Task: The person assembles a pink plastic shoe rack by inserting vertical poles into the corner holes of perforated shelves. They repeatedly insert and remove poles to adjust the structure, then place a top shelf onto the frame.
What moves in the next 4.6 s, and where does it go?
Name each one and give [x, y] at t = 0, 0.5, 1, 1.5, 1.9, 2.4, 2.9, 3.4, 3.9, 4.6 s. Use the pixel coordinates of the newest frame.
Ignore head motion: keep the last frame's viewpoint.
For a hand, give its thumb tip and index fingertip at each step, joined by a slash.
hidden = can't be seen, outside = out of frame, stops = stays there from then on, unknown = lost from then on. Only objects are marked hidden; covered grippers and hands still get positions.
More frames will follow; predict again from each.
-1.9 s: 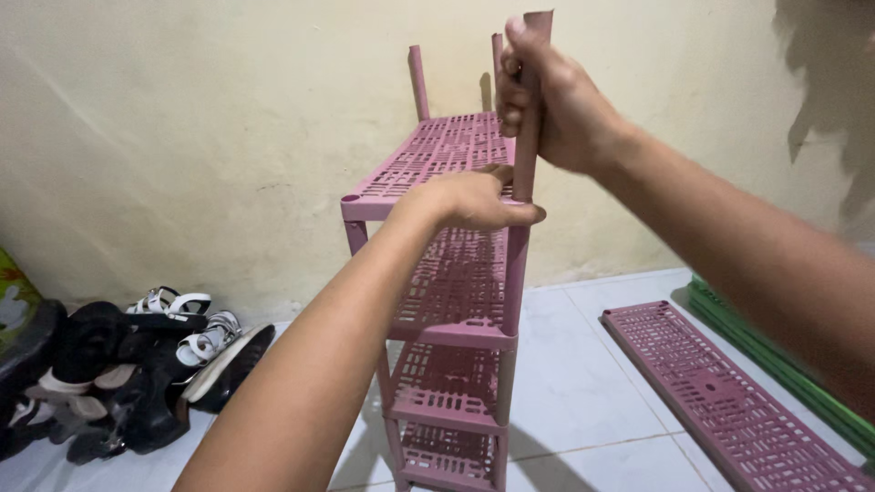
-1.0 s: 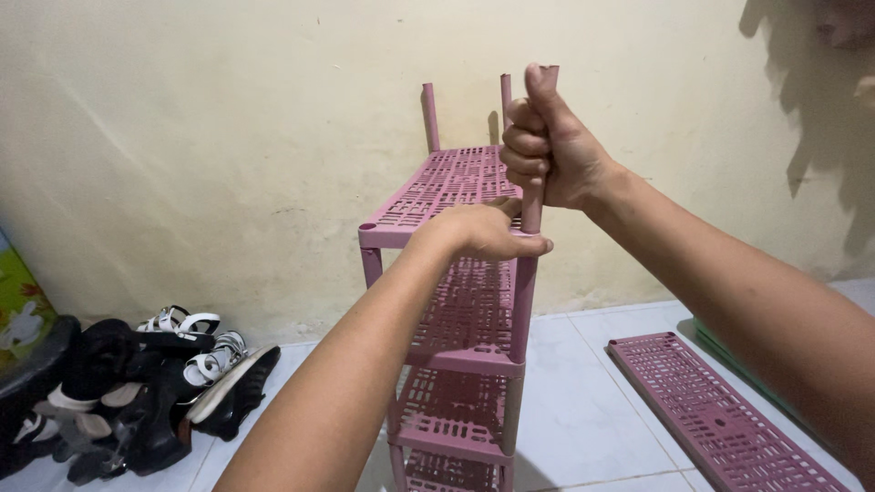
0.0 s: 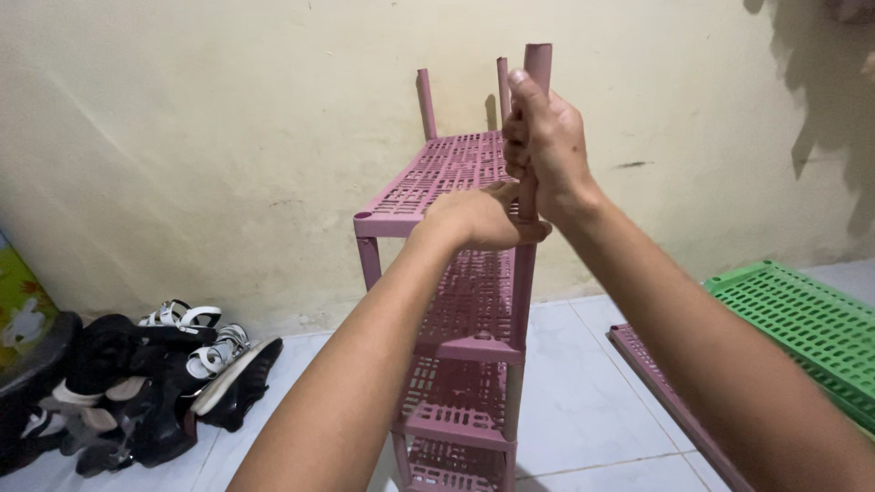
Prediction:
pink plastic shoe rack: [459, 307] [461, 306] [459, 308] [458, 307] [458, 308] [460, 306] [462, 308] [462, 308] [461, 308] [427, 325]
pink pole with magenta tip: [533, 134] [536, 131] [536, 132] [535, 130] [537, 130] [535, 130] [536, 130] [519, 100] [548, 106] [738, 164]
left hand: [545, 238]/[527, 191] [549, 236]/[522, 198] [545, 236]/[518, 194] [543, 235]/[521, 199] [548, 236]/[516, 208] [547, 242]/[511, 217] [547, 240]/[504, 237] [551, 240]/[514, 228] [551, 243]/[519, 226] [657, 241]/[647, 202]
right hand: [515, 75]/[527, 118] [577, 55]/[554, 124] [498, 130]/[528, 89] [516, 84]/[526, 130] [552, 75]/[551, 130] [543, 119]/[510, 145] [563, 106]/[529, 153] [546, 61]/[518, 115] [580, 70]/[535, 108] [740, 163]/[694, 146]

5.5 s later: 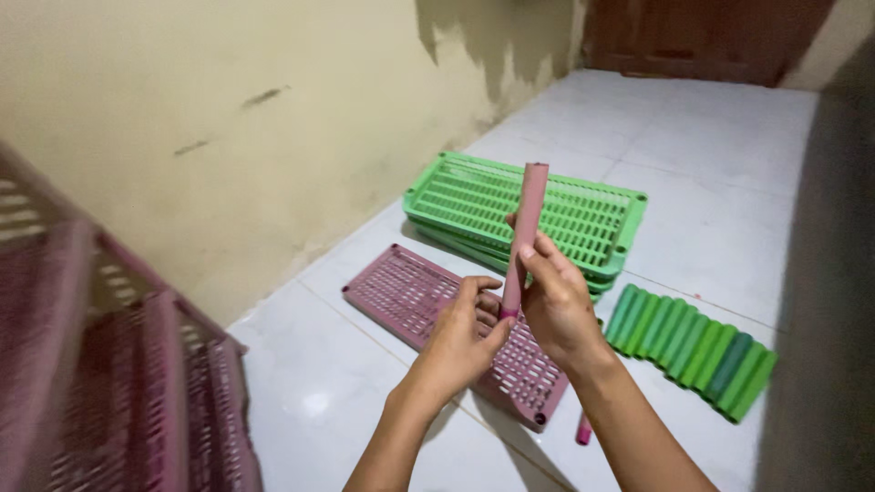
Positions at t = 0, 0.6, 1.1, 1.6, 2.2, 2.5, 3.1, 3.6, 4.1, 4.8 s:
pink plastic shoe rack: [109, 376] [109, 376] [109, 376] [109, 376] [109, 376] [109, 376] [109, 376] [109, 376] outside outside
pink pole with magenta tip: [524, 242] [613, 328] [608, 382] [594, 373] [591, 366] [599, 387] [599, 387] hidden hidden hidden
pink pole with chipped top: outside outside outside outside outside outside outside outside outside [181, 34]
left hand: [512, 320]/[495, 282] [589, 380]/[583, 356] [587, 420]/[584, 397] [587, 409]/[586, 378] [584, 397]/[585, 367] [556, 361]/[557, 325] [380, 385]/[360, 286] outside outside unknown
right hand: [527, 249]/[512, 225] [616, 333]/[623, 318] [607, 383]/[614, 371] [593, 384]/[603, 372] [602, 380]/[610, 367] [584, 337]/[588, 324] [381, 277]/[373, 245] [6, 369]/outside outside outside

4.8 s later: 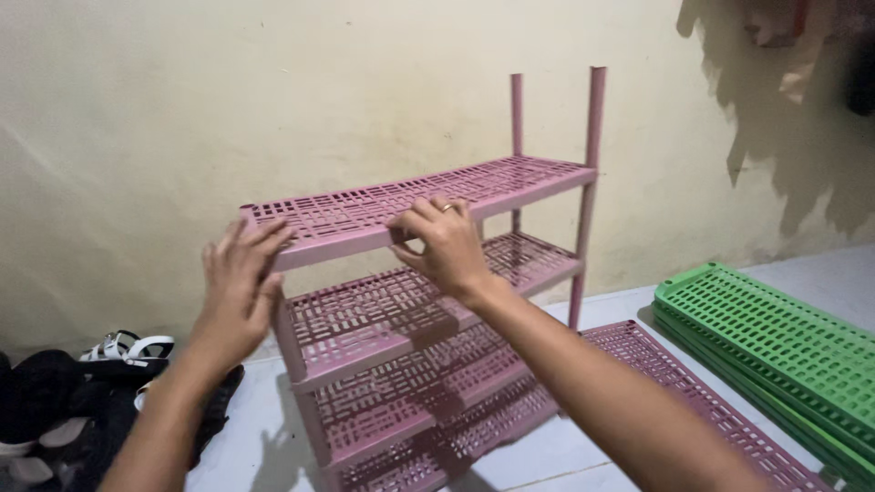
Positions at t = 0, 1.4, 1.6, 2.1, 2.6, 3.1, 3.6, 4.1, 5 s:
pink plastic shoe rack: [431, 321] [413, 328] [414, 319] [433, 323] [452, 327] [448, 322] [451, 323] stops
pink pole with chipped top: [595, 118] [633, 148] [599, 157] [435, 178] [465, 175] [435, 165] [404, 167] [428, 169] [419, 164]
left hand: [277, 274]/[289, 231] [374, 272]/[337, 216] [369, 240]/[329, 207] [356, 215]/[346, 207] [448, 264]/[435, 215] [438, 273]/[425, 237] [411, 269]/[414, 237] [440, 258]/[432, 248] [442, 255]/[422, 231]
right hand: [391, 248]/[394, 229] [650, 155]/[603, 178] [607, 171]/[569, 189] [430, 226]/[412, 190] [459, 145]/[433, 131] [422, 138]/[399, 146] [374, 129]/[368, 115] [409, 73]/[397, 123] [341, 130]/[387, 106]

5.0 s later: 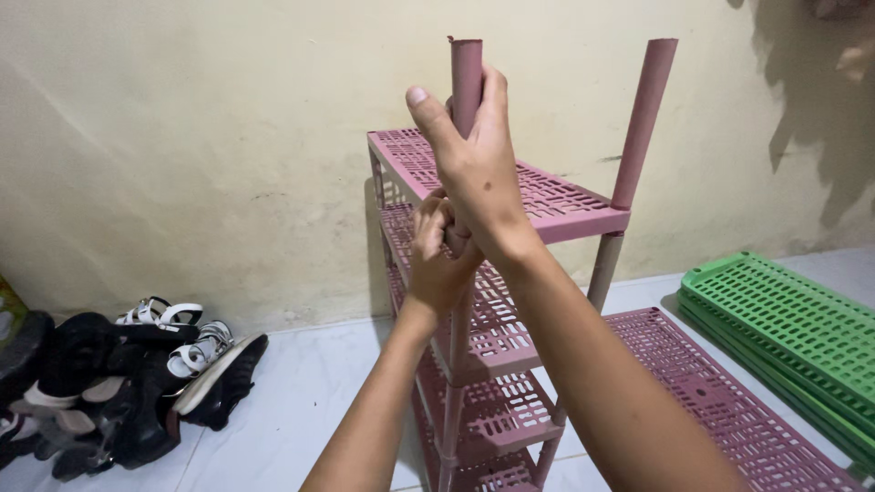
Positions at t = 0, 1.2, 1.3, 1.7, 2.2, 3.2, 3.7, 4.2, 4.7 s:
right hand: [414, 95]/[451, 73] [421, 110]/[433, 108] [430, 91]/[436, 108] [475, 70]/[443, 124] [428, 120]/[445, 119] [431, 139]/[445, 123] [476, 123]/[437, 104] [433, 165]/[457, 149] [465, 158]/[447, 117]

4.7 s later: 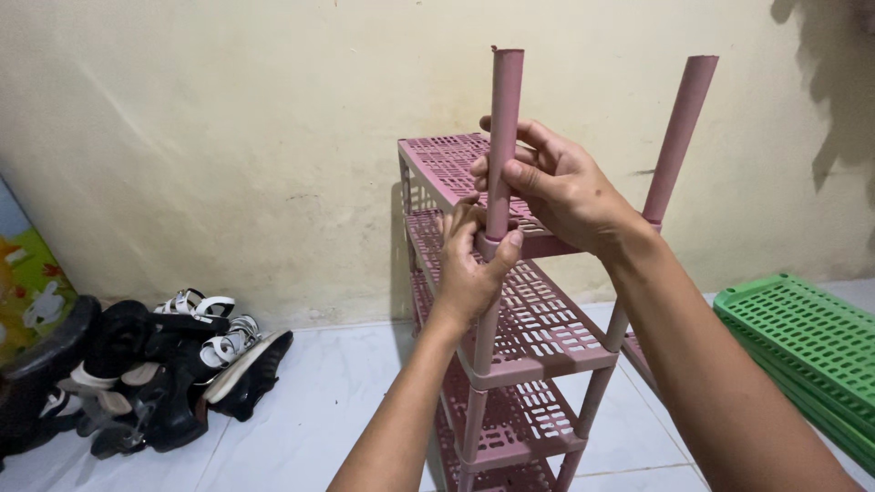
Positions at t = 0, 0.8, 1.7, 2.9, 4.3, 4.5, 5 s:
right hand: [506, 166]/[489, 126] [500, 167]/[480, 151] [476, 163]/[489, 153] [498, 172]/[493, 162] [498, 169]/[479, 137] [510, 162]/[485, 112] [473, 168]/[488, 147]

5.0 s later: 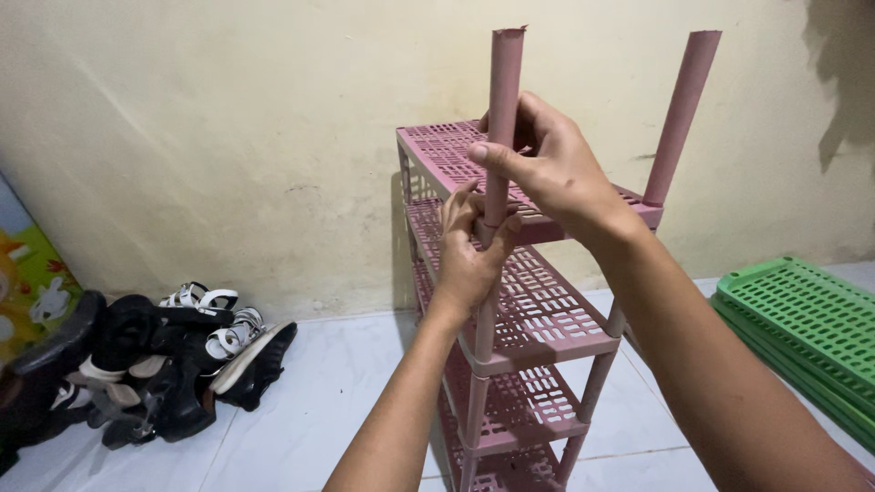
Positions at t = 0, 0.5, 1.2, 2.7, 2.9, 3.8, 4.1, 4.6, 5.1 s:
right hand: [470, 155]/[486, 133] [505, 146]/[496, 112] [475, 157]/[501, 141] [480, 175]/[481, 111] [497, 170]/[484, 108] [478, 175]/[475, 140] [486, 174]/[486, 109] [484, 179]/[480, 117] [474, 169]/[498, 147]

